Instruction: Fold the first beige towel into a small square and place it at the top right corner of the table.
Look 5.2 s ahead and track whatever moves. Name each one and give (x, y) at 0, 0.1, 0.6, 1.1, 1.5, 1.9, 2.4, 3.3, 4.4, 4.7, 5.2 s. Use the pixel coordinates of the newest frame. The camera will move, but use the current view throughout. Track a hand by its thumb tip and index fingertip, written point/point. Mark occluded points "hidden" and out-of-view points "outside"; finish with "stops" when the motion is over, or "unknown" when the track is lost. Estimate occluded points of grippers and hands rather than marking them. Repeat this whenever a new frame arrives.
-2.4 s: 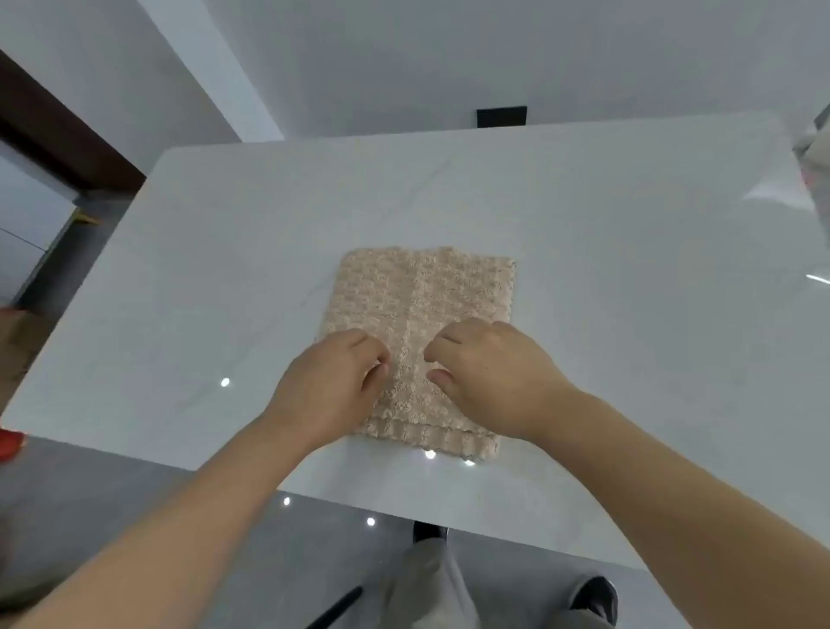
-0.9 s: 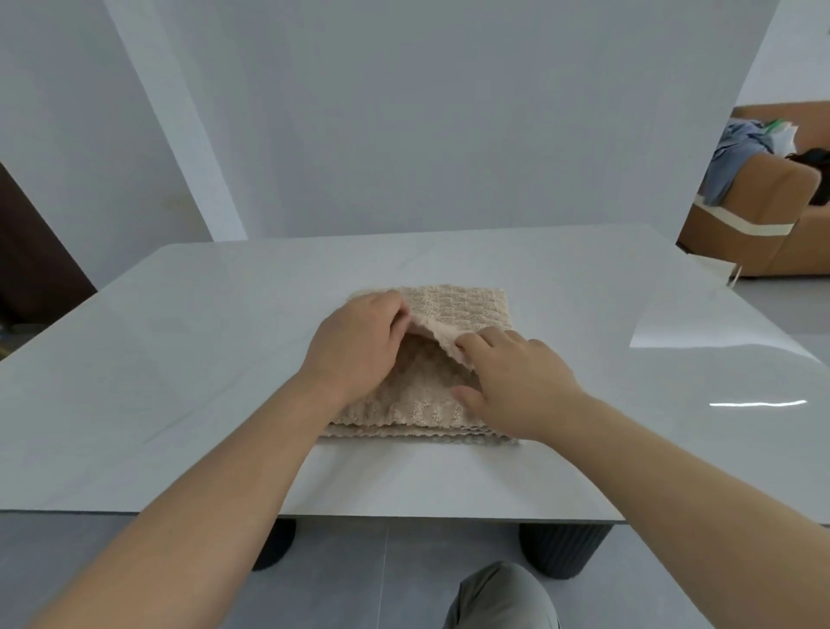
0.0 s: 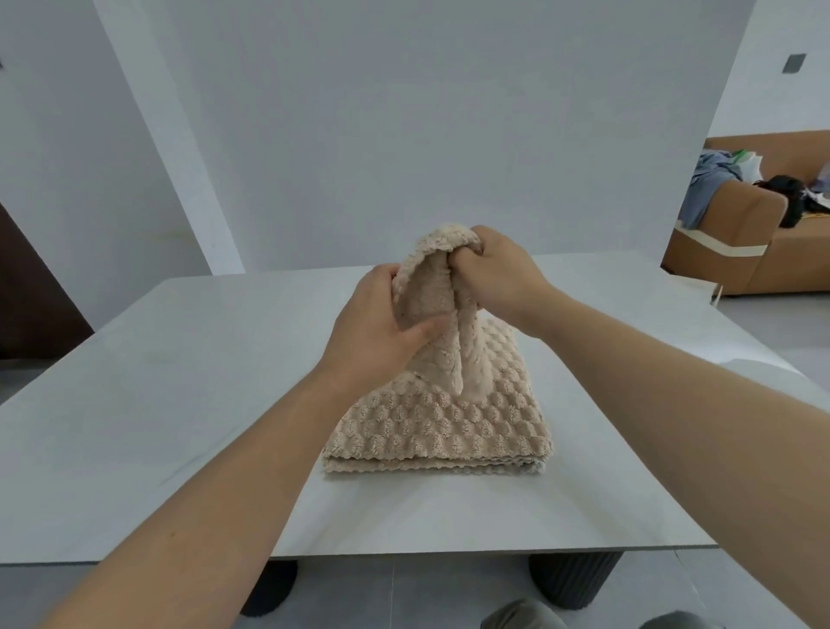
beige textured towel: (444, 309) (449, 317) (573, 351) (676, 391) (643, 388) (629, 374) (641, 364) (641, 375) (646, 382) stops
left hand: (451, 311)/(413, 280) (459, 314)/(429, 293) (568, 301)/(570, 321) (625, 376)/(620, 367) (602, 359)/(580, 328) (559, 321)/(568, 296) (575, 320)/(582, 304) (577, 340)/(573, 336) (585, 406)/(594, 408) (587, 420)/(593, 422) (591, 429)/(596, 430)
right hand: (459, 251)/(461, 265) (466, 250)/(472, 263) (577, 287)/(578, 280) (672, 354)/(687, 321) (669, 342)/(672, 317) (696, 316)/(685, 307) (720, 321)/(707, 317) (713, 314)/(700, 315) (752, 378)/(737, 370) (750, 385)/(734, 376) (752, 387)/(733, 377)

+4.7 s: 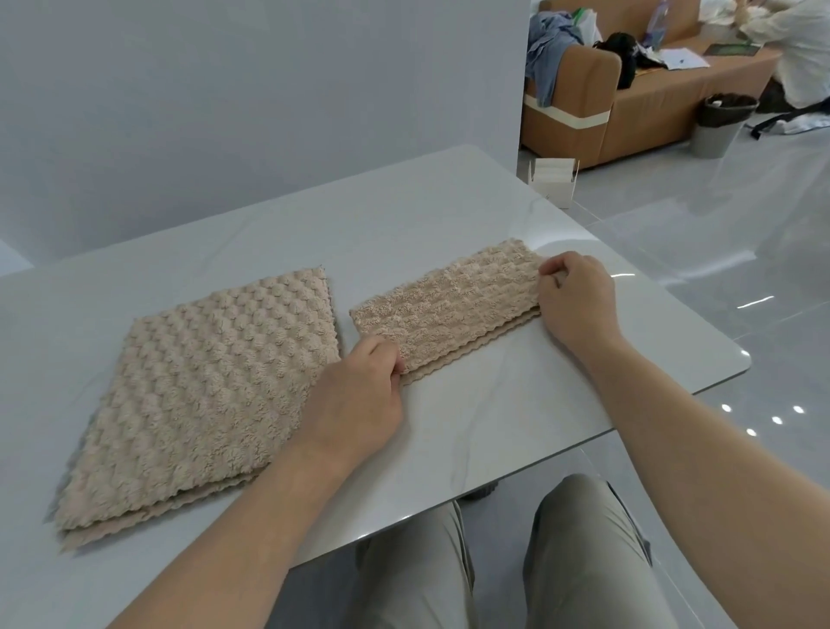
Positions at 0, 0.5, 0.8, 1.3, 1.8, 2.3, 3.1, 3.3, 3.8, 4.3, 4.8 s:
left hand: (393, 371)/(400, 371) (399, 379)/(404, 379) (410, 376)/(401, 383) (413, 372)/(401, 372) (430, 337)/(403, 362) (465, 301)/(434, 273) (439, 306)/(401, 284) (433, 308)/(384, 290) (452, 304)/(419, 279) (445, 312)/(384, 289) (508, 300)/(451, 268)
right hand: (557, 278)/(544, 271) (558, 280)/(543, 272) (554, 280)/(541, 275) (556, 278)/(550, 275) (559, 282)/(548, 262) (542, 286)/(537, 282) (495, 269)/(499, 246) (505, 257)/(509, 238) (494, 265)/(496, 244) (529, 250)/(547, 240) (518, 256)/(553, 251)

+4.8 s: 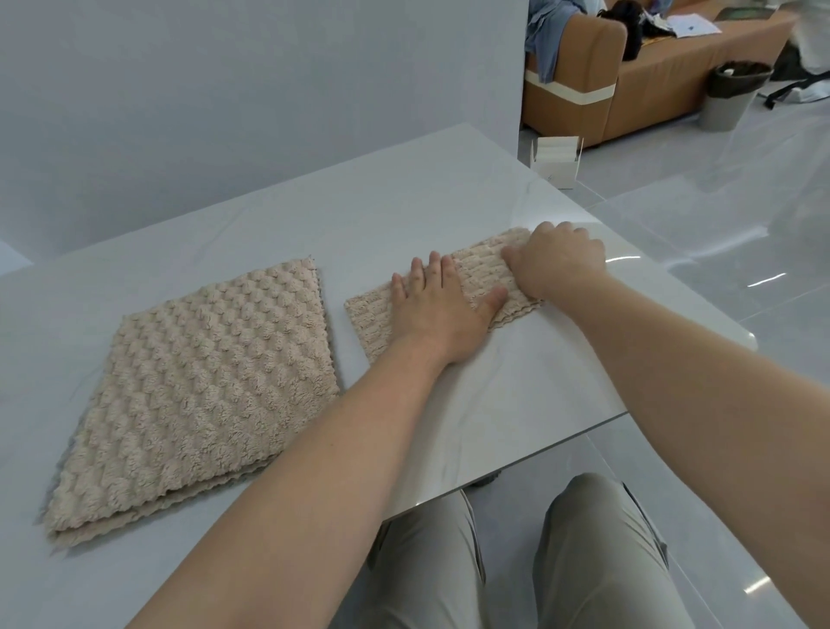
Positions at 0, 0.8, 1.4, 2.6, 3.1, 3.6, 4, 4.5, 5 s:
beige textured towel: (459, 288) (508, 306) (517, 323) (468, 340) (460, 333) (457, 333) (458, 334) (459, 338) (462, 348)
left hand: (502, 288)/(443, 255) (553, 320)/(490, 273) (550, 350)/(494, 263) (426, 305)/(424, 302) (403, 303)/(409, 296) (394, 312)/(400, 298) (427, 282)/(403, 307) (489, 283)/(476, 290) (455, 322)/(458, 321)
right hand: (513, 240)/(550, 234) (534, 238)/(557, 250) (541, 232)/(559, 257) (456, 379)/(445, 326) (438, 397)/(406, 375) (437, 405)/(412, 396) (423, 410)/(410, 397) (416, 407)/(416, 409) (532, 382)/(552, 338)

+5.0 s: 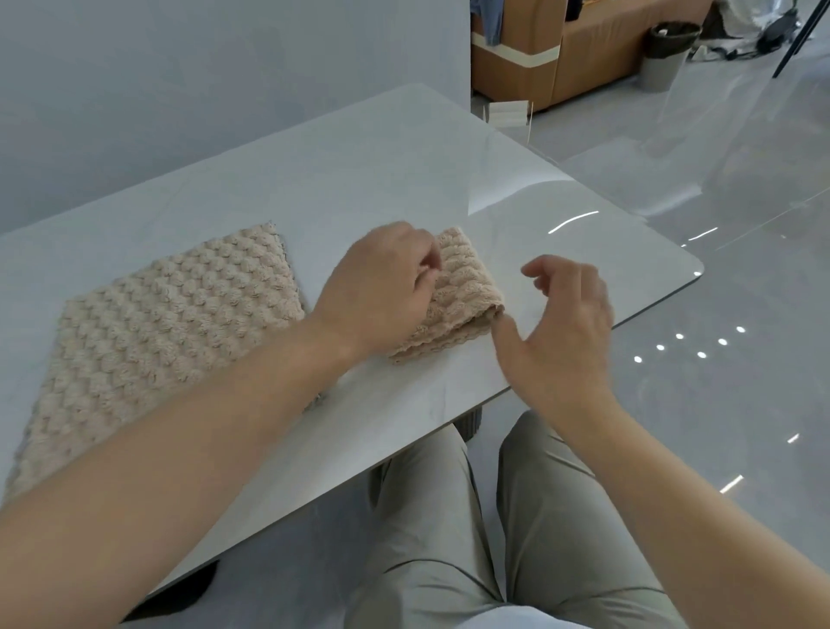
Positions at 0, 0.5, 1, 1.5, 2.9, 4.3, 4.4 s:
beige textured towel: (438, 292) (428, 281) (428, 279) (437, 290) (427, 286) (380, 145) (379, 148)
left hand: (429, 266)/(432, 266) (451, 333)/(436, 315) (457, 328)/(438, 303) (428, 258)/(427, 270) (437, 352)/(422, 341) (345, 148)/(352, 128) (346, 145)/(356, 131)
right hand: (508, 317)/(524, 273) (474, 313)/(494, 269) (486, 309)/(495, 267) (495, 305)/(488, 264) (468, 271)/(477, 260) (411, 124)/(386, 116) (412, 130)/(389, 123)

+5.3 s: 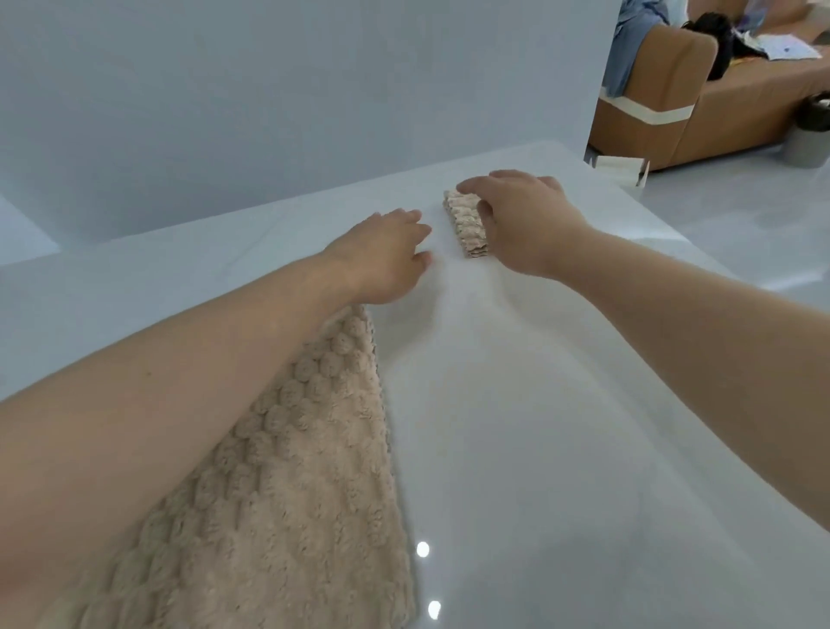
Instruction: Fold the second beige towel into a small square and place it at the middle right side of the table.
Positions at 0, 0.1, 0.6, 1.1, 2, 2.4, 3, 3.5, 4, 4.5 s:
beige textured towel: (266, 486) (266, 486) (266, 486) (266, 486) (280, 450) (260, 466) (269, 469) (251, 501) (227, 508) (363, 398)
left hand: (428, 246)/(421, 231) (384, 265)/(384, 237) (157, 385)/(168, 340) (168, 409)/(147, 375) (136, 420)/(123, 386) (125, 420)/(115, 386) (94, 419)/(63, 371) (153, 448)/(150, 464) (85, 456)/(107, 508) (267, 442)/(269, 376)
right hand: (492, 206)/(462, 183) (449, 225)/(428, 206) (314, 329)/(315, 300) (351, 338)/(379, 324) (344, 352)/(353, 351) (276, 374)/(272, 380) (276, 417)/(292, 387) (231, 442)/(237, 408) (273, 406)/(210, 397) (462, 295)/(432, 270)

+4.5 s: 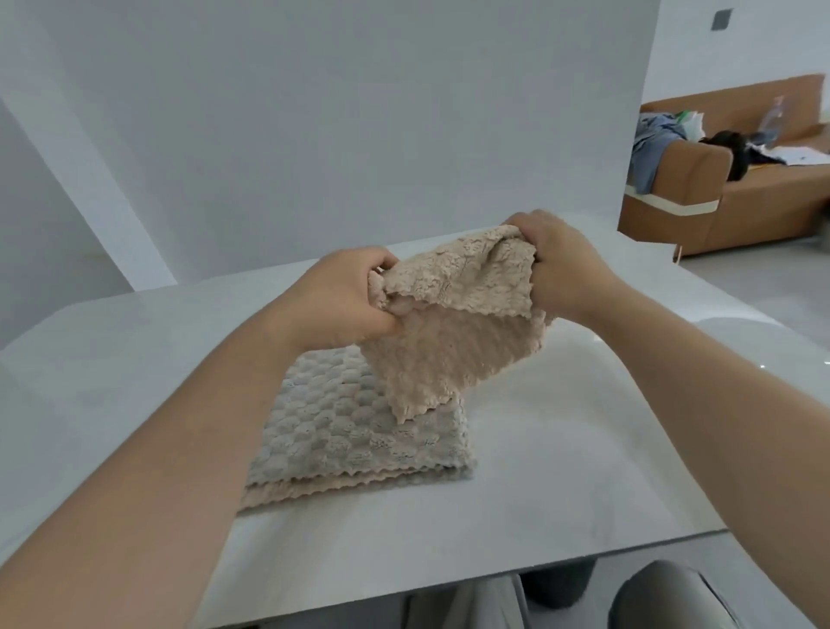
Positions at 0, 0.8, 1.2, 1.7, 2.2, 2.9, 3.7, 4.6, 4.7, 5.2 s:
beige textured towel: (454, 318) (625, 374) (626, 372) (650, 391) (632, 377) (613, 371) (617, 370) (623, 345) (621, 339) (629, 286)
left hand: (404, 324)/(410, 286) (568, 400)/(536, 386) (516, 394)/(554, 362) (566, 417)/(559, 373) (532, 352)/(530, 335) (508, 336)/(511, 332) (505, 337)/(512, 314) (496, 300)/(492, 301) (492, 295)/(487, 298) (523, 310)/(527, 305)
right hand: (516, 261)/(497, 248) (696, 373)/(645, 345) (675, 399)/(673, 397) (741, 346)/(729, 340) (714, 325)/(707, 334) (697, 329)/(699, 338) (685, 342)/(687, 312) (726, 295)/(720, 301) (727, 290)/(719, 295) (720, 276)/(726, 265)

